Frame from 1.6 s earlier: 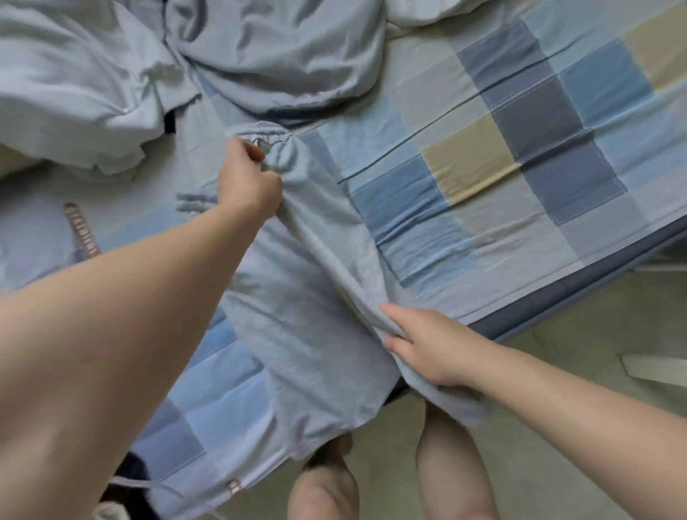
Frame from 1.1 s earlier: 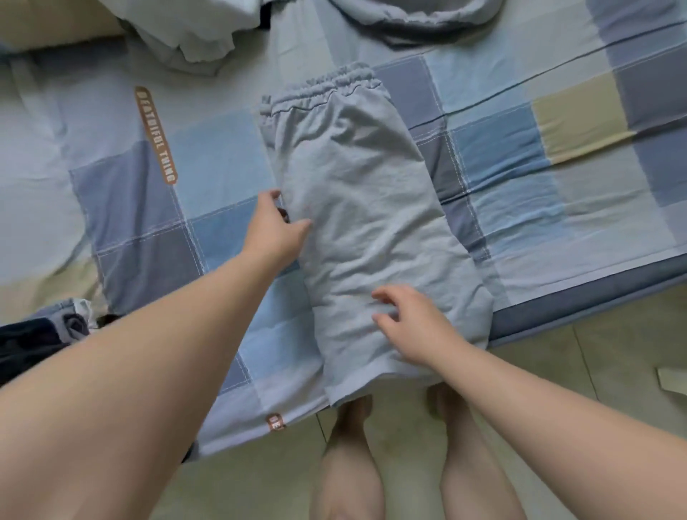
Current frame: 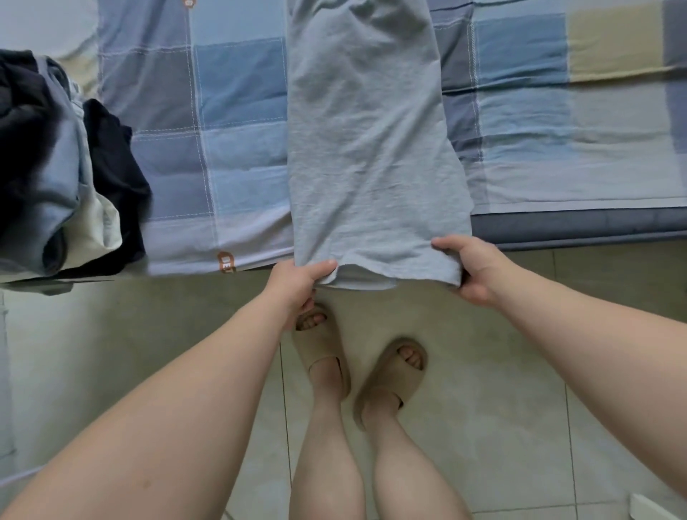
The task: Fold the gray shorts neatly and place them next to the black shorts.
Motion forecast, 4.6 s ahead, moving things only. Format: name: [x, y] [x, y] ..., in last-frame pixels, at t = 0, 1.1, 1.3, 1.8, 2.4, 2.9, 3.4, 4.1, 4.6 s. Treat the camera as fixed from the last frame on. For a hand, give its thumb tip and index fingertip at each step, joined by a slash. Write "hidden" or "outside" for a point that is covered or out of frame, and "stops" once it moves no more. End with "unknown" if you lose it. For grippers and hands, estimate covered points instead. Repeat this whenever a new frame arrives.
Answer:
gray shorts: [374, 134] [394, 120] [386, 43] outside [351, 27] [360, 28] outside hidden outside
left hand: [336, 265]/[330, 265] [311, 285]/[310, 276] [292, 187]/[296, 188] outside [320, 61]/[289, 76] [313, 68]/[307, 81] outside outside outside
right hand: [427, 247]/[423, 241] [496, 254]/[501, 256] [504, 151]/[511, 156] outside [415, 62]/[447, 77] [407, 70]/[415, 74] outside outside outside

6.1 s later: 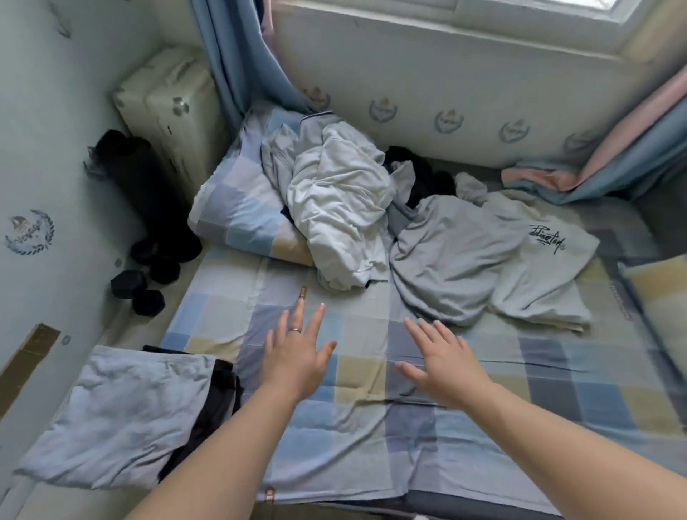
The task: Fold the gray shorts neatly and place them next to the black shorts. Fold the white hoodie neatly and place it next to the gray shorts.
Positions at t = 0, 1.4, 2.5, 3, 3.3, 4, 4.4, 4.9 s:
white hoodie: [339, 204] [339, 204] [342, 208] [372, 212] [400, 243] [656, 356] [646, 304] [649, 322]
left hand: [332, 337]/[319, 301] [367, 235]/[356, 216] [331, 227]/[330, 226] [370, 260]/[373, 271] [399, 274]/[394, 283] [684, 180]/[658, 207] outside outside/[686, 257]
right hand: [396, 359]/[407, 314] [415, 246]/[419, 227] [364, 226]/[359, 228] [418, 267]/[408, 266] [450, 287]/[458, 297] outside outside outside

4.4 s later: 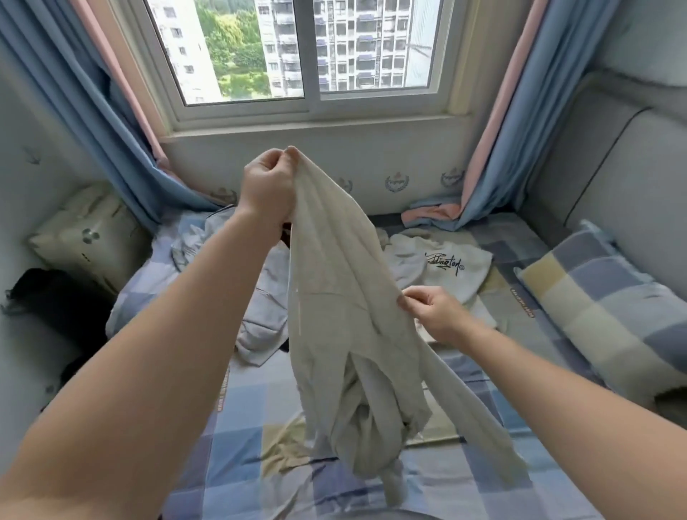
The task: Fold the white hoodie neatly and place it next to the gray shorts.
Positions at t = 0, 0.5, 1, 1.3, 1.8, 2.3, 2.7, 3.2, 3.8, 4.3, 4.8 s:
white hoodie: [354, 327] [311, 346] [358, 376] [406, 366] [400, 369] [418, 349] [408, 336] [446, 309] [465, 332] [521, 344] [487, 354]
left hand: [292, 148]/[298, 170] [337, 296]/[335, 293] [371, 211]/[354, 239] [414, 179]/[400, 208] [302, 162]/[306, 195] [405, 152]/[394, 185] [326, 226]/[314, 216] [390, 169]/[387, 186] [409, 230]/[395, 212] [497, 205]/[488, 235] [434, 233]/[413, 213]
right hand: [399, 300]/[391, 310] [363, 210]/[353, 225] [385, 290]/[388, 263] [422, 281]/[426, 296] [514, 271]/[505, 280] [416, 260]/[417, 268] [418, 241]/[424, 250] [432, 228]/[443, 230] [482, 209]/[480, 231] [522, 275]/[512, 278] [525, 258]/[509, 269]

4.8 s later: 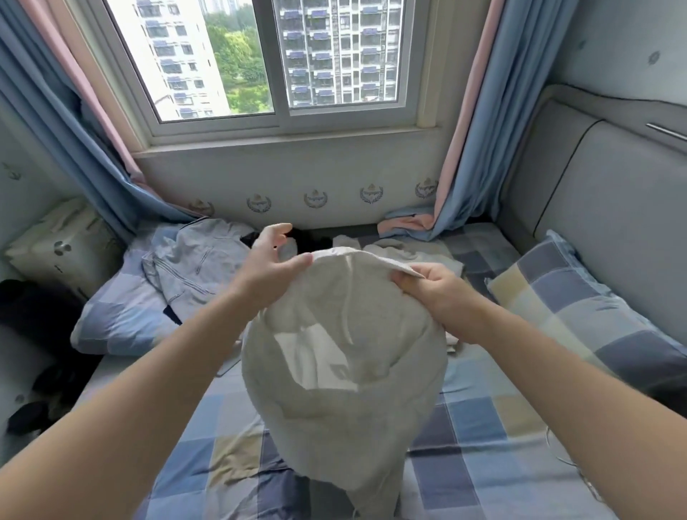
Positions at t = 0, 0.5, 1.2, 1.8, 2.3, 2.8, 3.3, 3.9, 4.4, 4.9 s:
white hoodie: [343, 370] [380, 401] [358, 393] [363, 389] [366, 403] [370, 385] [363, 367] [404, 377] [367, 335] [333, 327]
left hand: [311, 251]/[299, 231] [370, 277]/[375, 298] [367, 318]/[357, 275] [367, 291]/[381, 299] [400, 354]/[388, 325] [359, 249]/[369, 265] [360, 303]/[343, 246] [397, 324]/[393, 323] [350, 238]/[330, 264] [317, 208]/[295, 238]
right hand: [390, 275]/[380, 285] [404, 330]/[399, 327] [394, 303]/[384, 305] [414, 349]/[414, 350] [409, 288]/[399, 283] [384, 315]/[392, 284] [402, 312]/[396, 323] [398, 232]/[395, 248] [435, 221]/[425, 254] [448, 221]/[447, 236]

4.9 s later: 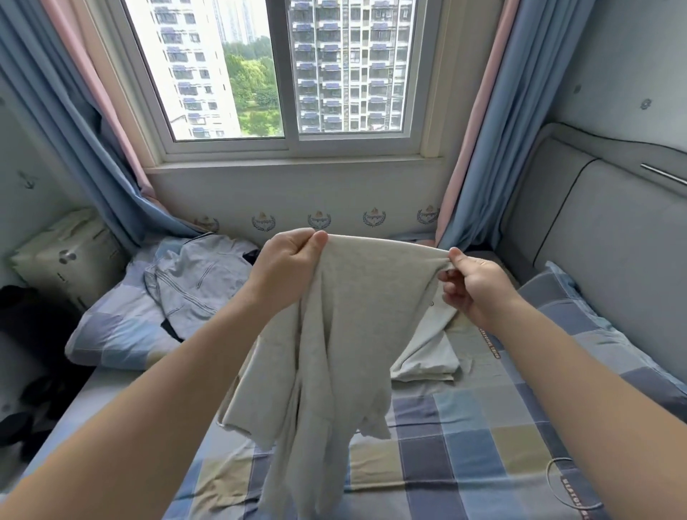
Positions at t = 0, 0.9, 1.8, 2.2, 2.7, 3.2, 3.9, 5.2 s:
white hoodie: [333, 348] [380, 386] [362, 388] [413, 436] [378, 391] [351, 375] [363, 380] [350, 401]
left hand: [323, 231]/[300, 259] [303, 261]/[292, 267] [338, 276]/[351, 284] [421, 353]/[404, 325] [356, 308]/[360, 307] [335, 299]/[344, 297] [310, 309]/[308, 304] [314, 276]/[306, 293]
right hand: [448, 249]/[447, 264] [411, 270]/[407, 308] [403, 359]/[394, 361] [393, 299]/[397, 317] [397, 386]/[402, 358] [381, 366]/[383, 337] [414, 326]/[417, 336] [429, 347]/[420, 356]

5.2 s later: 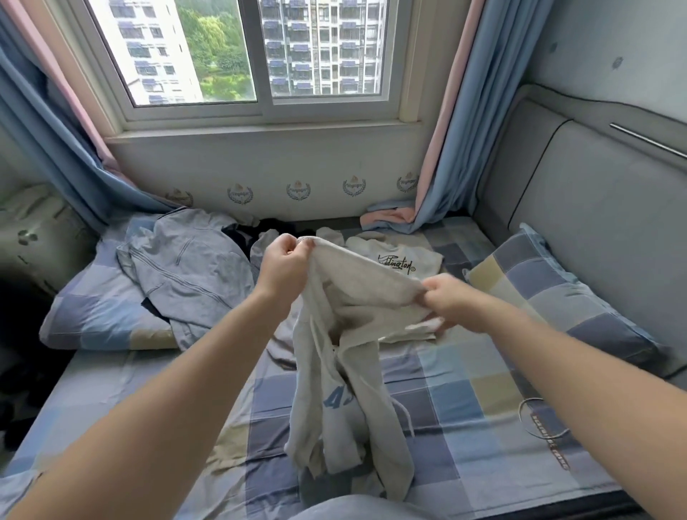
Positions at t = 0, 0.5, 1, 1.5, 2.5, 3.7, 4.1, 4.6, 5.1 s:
white hoodie: [349, 354] [281, 342] [170, 382] outside [271, 256] [299, 400] [296, 402] [296, 413] [296, 422]
left hand: [307, 237]/[301, 254] [222, 218]/[218, 227] [65, 204]/[78, 207] unknown
right hand: [421, 300]/[413, 309] [324, 236]/[332, 233] [324, 301]/[310, 294] unknown

